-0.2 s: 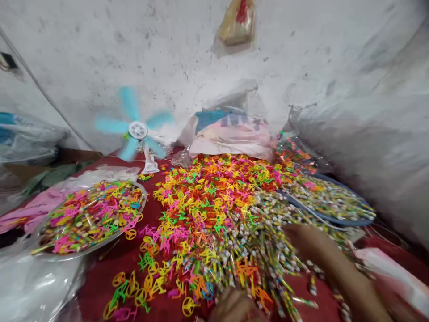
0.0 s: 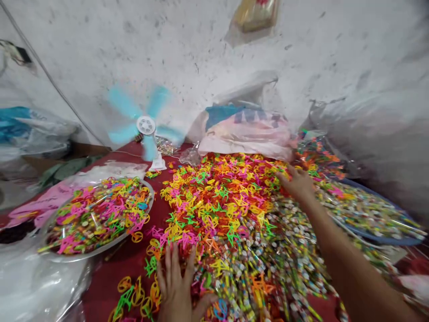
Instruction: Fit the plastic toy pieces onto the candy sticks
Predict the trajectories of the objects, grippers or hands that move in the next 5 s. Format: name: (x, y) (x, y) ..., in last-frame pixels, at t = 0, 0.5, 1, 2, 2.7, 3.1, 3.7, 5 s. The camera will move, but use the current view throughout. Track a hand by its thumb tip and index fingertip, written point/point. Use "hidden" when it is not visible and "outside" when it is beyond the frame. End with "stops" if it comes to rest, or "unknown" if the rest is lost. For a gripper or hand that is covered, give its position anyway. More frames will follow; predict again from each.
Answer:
pile of colorful plastic toys: (218, 197) (203, 208) (205, 210) (205, 224) stops
left hand: (214, 292)/(198, 254) (210, 293)/(196, 252) (172, 318)/(169, 293) outside outside outside outside outside
right hand: (276, 175)/(283, 172) (228, 192)/(230, 180) (196, 268)/(186, 256) outside outside outside outside outside

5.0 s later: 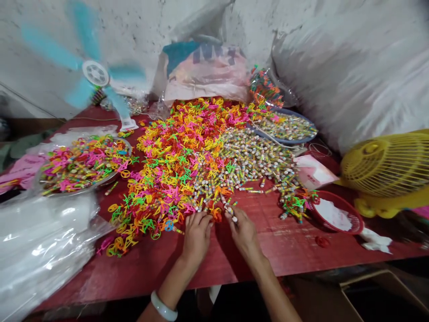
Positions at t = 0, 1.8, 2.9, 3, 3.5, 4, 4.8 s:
orange toy bicycle with red wheel: (216, 213) (216, 213) (203, 244) (203, 244) (201, 244) (202, 242) (248, 214)
wrapped candy stick: hidden hidden (209, 240) (208, 240) (206, 241) (206, 250) (245, 235)
left hand: (210, 222)/(214, 216) (106, 290)/(111, 297) (202, 237)/(203, 239) (201, 237)/(202, 240) (198, 236)/(199, 241) (200, 241)/(201, 245) (222, 233)/(223, 228)

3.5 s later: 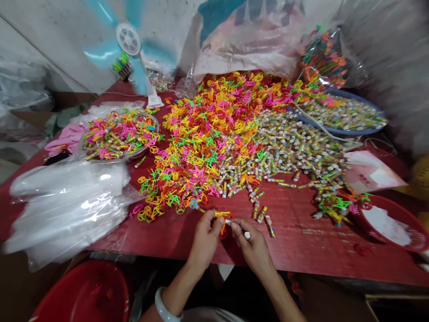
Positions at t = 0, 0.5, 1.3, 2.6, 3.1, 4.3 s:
orange toy bicycle with red wheel: (223, 224) (224, 223) (277, 205) (244, 219) (242, 220) (236, 219)
wrapped candy stick: (230, 223) (230, 231) (274, 224) (246, 239) (245, 246) (245, 241)
left hand: (223, 217)/(223, 221) (224, 222)/(224, 226) (248, 219)/(247, 214) (241, 220)/(242, 223) (246, 224)/(245, 232) (241, 225)/(235, 221)
right hand: (232, 224)/(227, 226) (230, 233)/(222, 234) (295, 212)/(286, 214) (251, 219)/(245, 222) (246, 218)/(241, 218) (244, 226)/(240, 226)

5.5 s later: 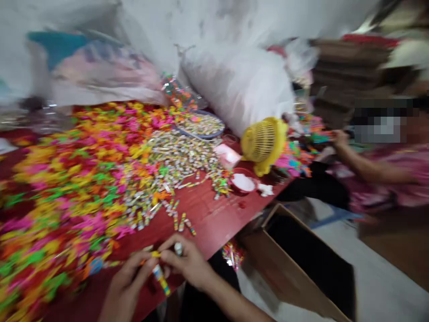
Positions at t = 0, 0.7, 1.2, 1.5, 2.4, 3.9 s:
orange toy bicycle with red wheel: (156, 255) (153, 263) (174, 230) (200, 194) stops
orange toy bicycle with yellow wheel: hidden (153, 203) (153, 203) (153, 203) (151, 216) (143, 252)
wrapped candy stick: (162, 279) (149, 289) (177, 239) (201, 197) (201, 197) hidden
left hand: (150, 262)/(151, 264) (150, 265)/(151, 280) (142, 257)/(149, 248) (140, 259)/(148, 250) (133, 231)/(140, 221) (144, 257)/(147, 258)
right hand: (162, 255)/(162, 256) (151, 263)/(157, 267) (182, 223)/(184, 224) (195, 216)/(193, 212) (169, 218)/(162, 210) (152, 254)/(152, 257)

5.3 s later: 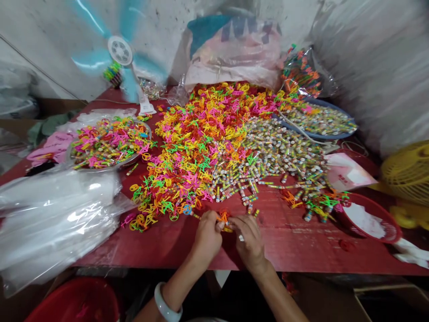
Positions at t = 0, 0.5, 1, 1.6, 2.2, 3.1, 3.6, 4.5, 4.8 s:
orange toy bicycle with yellow wheel: (225, 219) (226, 213) (226, 215) (228, 217) (228, 214) (235, 217) (288, 200) stops
toy bicycle with blue wheel: (188, 209) (188, 209) (188, 209) (188, 209) (188, 209) (188, 209) (188, 209) (187, 211) (176, 202)
wrapped candy stick: (229, 227) (234, 218) (232, 223) (233, 222) (234, 222) (241, 225) (297, 214) stops
wrapped candy stick: hidden hidden hidden hidden hidden hidden hidden (243, 212) (215, 209)
left hand: (218, 224)/(219, 225) (221, 215)/(222, 218) (220, 220)/(219, 224) (222, 220)/(221, 224) (222, 218)/(223, 223) (232, 216)/(229, 222) (220, 217)/(228, 218) (185, 215)/(186, 207) (176, 205)/(175, 203)
right hand: (235, 225)/(226, 221) (234, 216)/(230, 216) (231, 223)/(228, 205) (233, 225)/(232, 216) (236, 219)/(231, 217) (243, 227)/(238, 221) (264, 207)/(254, 201) (243, 216)/(240, 212) (212, 213)/(212, 208)

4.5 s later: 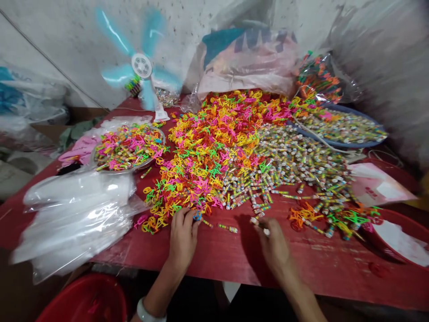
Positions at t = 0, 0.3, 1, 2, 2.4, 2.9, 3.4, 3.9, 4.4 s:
toy bicycle with blue wheel: (197, 216) (187, 207) (215, 231) (220, 235) (221, 236) (231, 232) (287, 215) stops
orange, yellow and red toy bicycle: hidden hidden hidden hidden hidden hidden (202, 214) (207, 219) (216, 222)
wrapped candy stick: (256, 222) (226, 216) (227, 230) (228, 245) (225, 250) (235, 239) (294, 223) stops
left hand: (196, 220)/(197, 213) (188, 210)/(187, 208) (218, 233)/(219, 236) (218, 230)/(215, 238) (216, 234)/(215, 243) (224, 226)/(227, 229) (205, 221)/(209, 211) (198, 231)/(204, 223) (212, 222)/(214, 218)
right hand: (255, 227)/(252, 222) (223, 221)/(222, 215) (220, 227)/(222, 234) (222, 242)/(217, 242) (222, 251)/(213, 246) (232, 238)/(231, 246) (287, 224)/(288, 214) (212, 223)/(212, 221) (226, 224)/(226, 223)

